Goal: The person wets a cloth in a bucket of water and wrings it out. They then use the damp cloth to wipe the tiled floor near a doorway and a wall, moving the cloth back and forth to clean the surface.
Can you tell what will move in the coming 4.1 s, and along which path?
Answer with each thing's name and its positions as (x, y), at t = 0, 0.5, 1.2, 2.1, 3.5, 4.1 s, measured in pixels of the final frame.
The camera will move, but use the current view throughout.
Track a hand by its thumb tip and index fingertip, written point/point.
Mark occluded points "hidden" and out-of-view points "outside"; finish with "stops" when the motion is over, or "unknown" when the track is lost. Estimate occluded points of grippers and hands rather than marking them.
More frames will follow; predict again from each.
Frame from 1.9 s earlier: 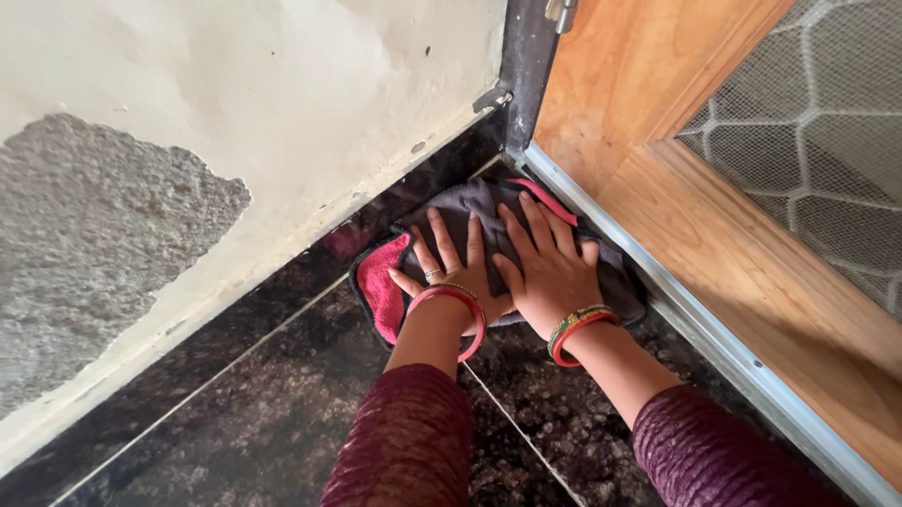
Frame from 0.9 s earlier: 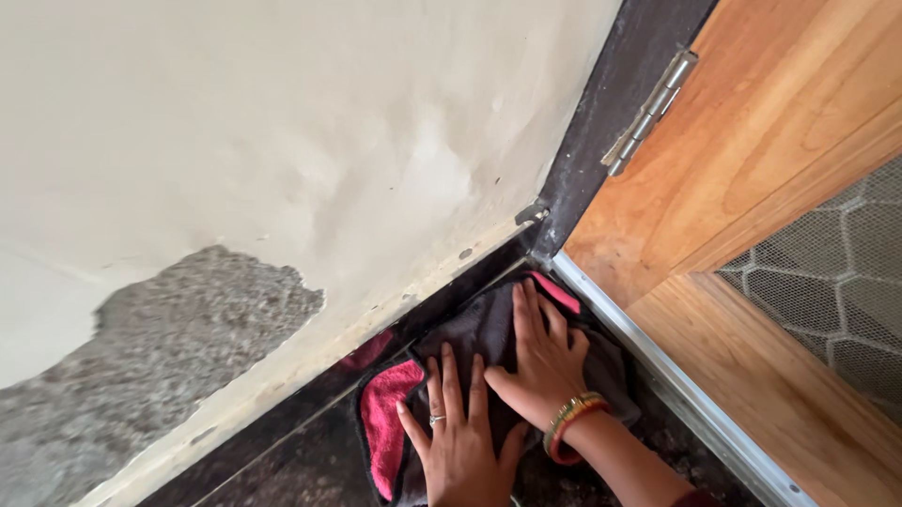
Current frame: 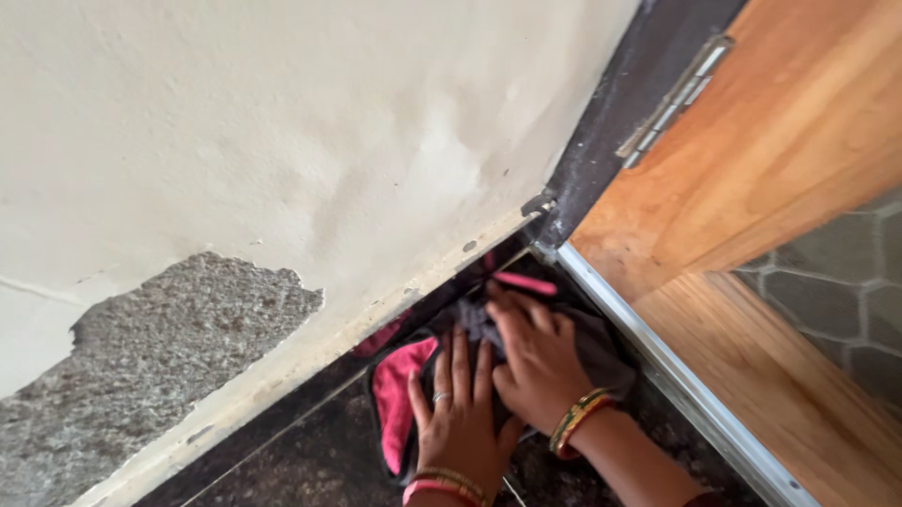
grey and pink cloth: (493, 366) (479, 473) (506, 444) (545, 368) (572, 403) (649, 490)
left hand: (521, 421)/(482, 341) (458, 504)/(455, 467) outside/(513, 408) (633, 356)/(620, 309) (745, 504)/(739, 456) outside
right hand: (504, 363)/(494, 299) outside/(475, 435) (611, 326)/(599, 316) (653, 402)/(654, 343) outside/(760, 473) outside

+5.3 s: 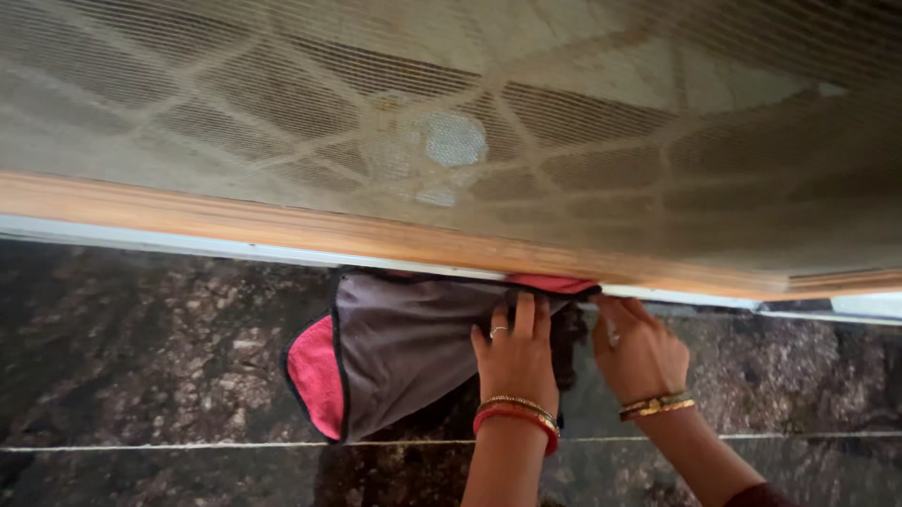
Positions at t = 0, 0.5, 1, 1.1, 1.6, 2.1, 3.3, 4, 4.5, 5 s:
grey and pink cloth: (423, 345) (501, 345) (431, 341) (391, 355) (81, 435) outside outside outside outside outside
left hand: (540, 355)/(536, 298) (539, 395)/(557, 341) (457, 388)/(448, 328) (428, 395)/(408, 334) (177, 451)/(102, 410) (48, 430)/outside outside outside outside outside
right hand: (602, 319)/(599, 301) (673, 307)/(677, 298) (479, 358)/(522, 296) (430, 364)/(480, 284) (175, 428)/(105, 295) (17, 413)/outside outside outside/(158, 480) outside/(114, 506) outside

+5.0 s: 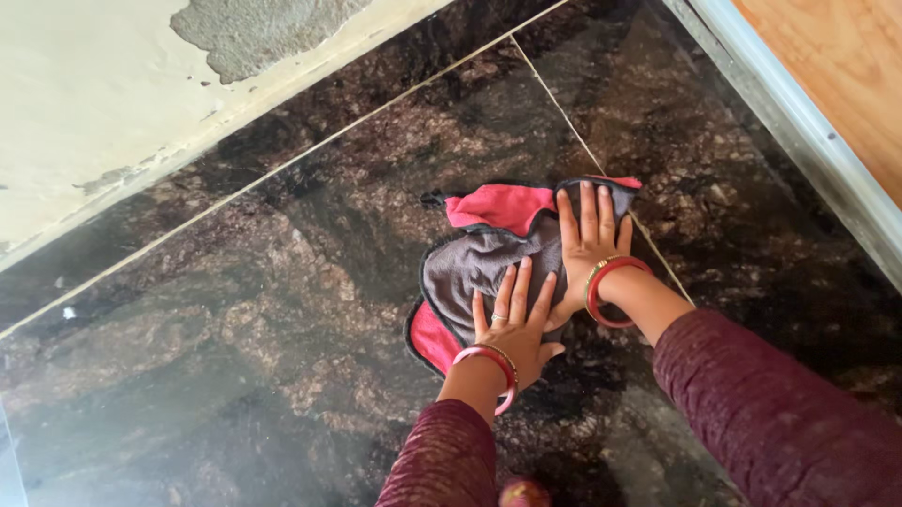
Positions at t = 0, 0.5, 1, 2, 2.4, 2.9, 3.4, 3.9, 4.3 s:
grey and pink cloth: (505, 268) (501, 264) (516, 285) (507, 472) outside outside (518, 419) (377, 250) (270, 233)
left hand: (560, 353)/(550, 276) (561, 345)/(552, 266) (551, 372)/(550, 303) outside/(495, 493) outside (433, 503)/(472, 479) (487, 497)/(516, 449) (364, 309)/(372, 262) (276, 279)/(272, 234)
right hand: (555, 327)/(566, 192) (554, 322)/(563, 187) (549, 347)/(608, 248) outside outside outside/(629, 481) (531, 415)/(564, 370) (387, 246)/(409, 196) (281, 220)/(288, 176)

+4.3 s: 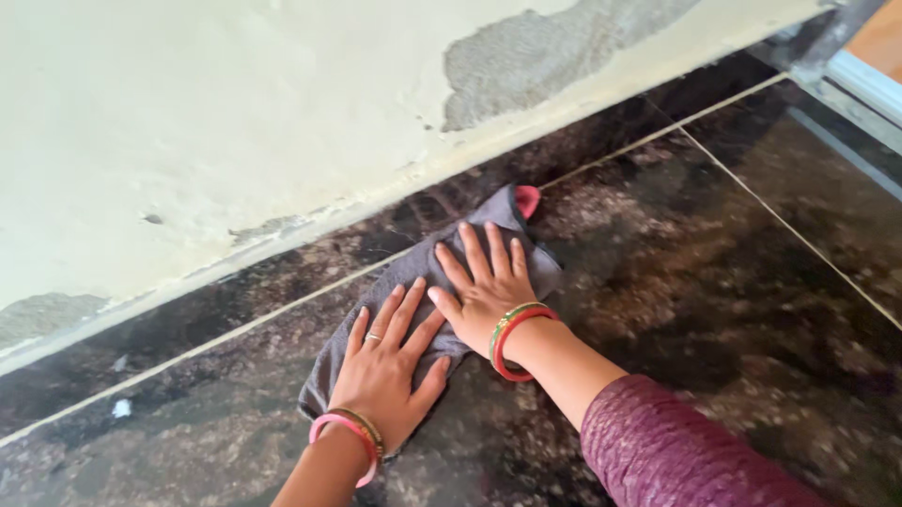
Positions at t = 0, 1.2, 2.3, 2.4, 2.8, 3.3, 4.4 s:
grey and pink cloth: (430, 307) (357, 505) outside outside (537, 455) (665, 350) outside
left hand: (445, 365)/(443, 307) outside/(332, 490) outside outside outside/(521, 453) (694, 432)/(647, 351) outside
right hand: (437, 293)/(445, 244) outside/(370, 451) outside outside (555, 489)/(552, 397) (679, 359)/(669, 291) outside

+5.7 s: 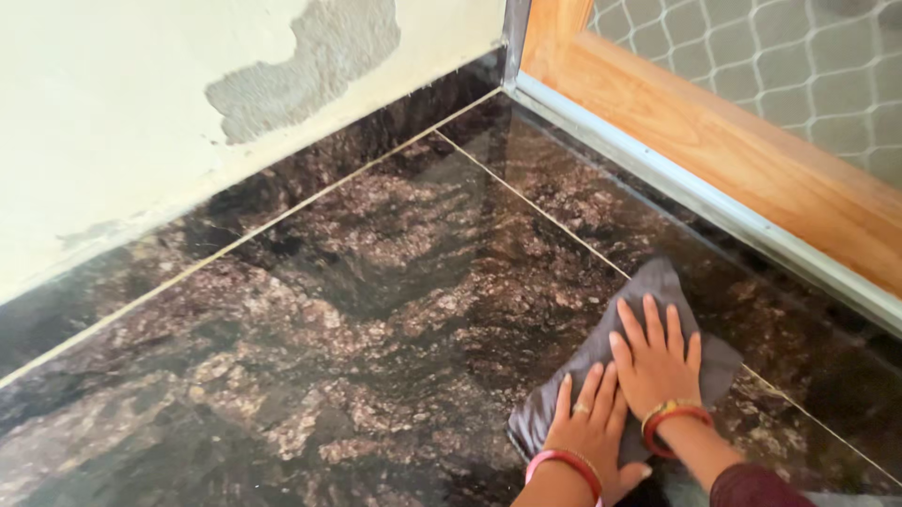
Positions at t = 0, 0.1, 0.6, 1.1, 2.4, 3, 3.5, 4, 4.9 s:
grey and pink cloth: (627, 377) (623, 394) (573, 447) (566, 355) (742, 410) (669, 344) (663, 337) (643, 345) (661, 386)
left hand: (645, 473)/(617, 383) (632, 499)/(612, 409) outside/(558, 461) (600, 446)/(570, 367) (718, 491)/(731, 421) (664, 404)/(674, 374) unknown
right hand: (615, 344)/(624, 303) (613, 365)/(625, 322) (564, 407)/(585, 366) (558, 327)/(554, 288) (728, 386)/(750, 341) (668, 325)/(680, 287) (659, 301)/(673, 278) (648, 300)/(658, 288) unknown

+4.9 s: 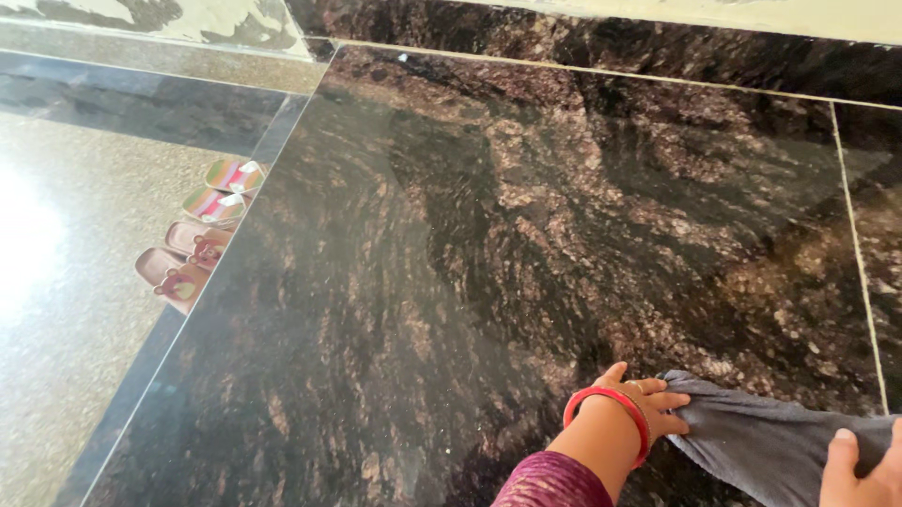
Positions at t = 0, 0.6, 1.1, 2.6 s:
grey and pink cloth: (789, 444) (673, 338) (656, 343) (284, 409)
left hand: (634, 460)/(686, 436) (564, 352)/(561, 301) (535, 367)/(535, 321) (193, 452)/(203, 427)

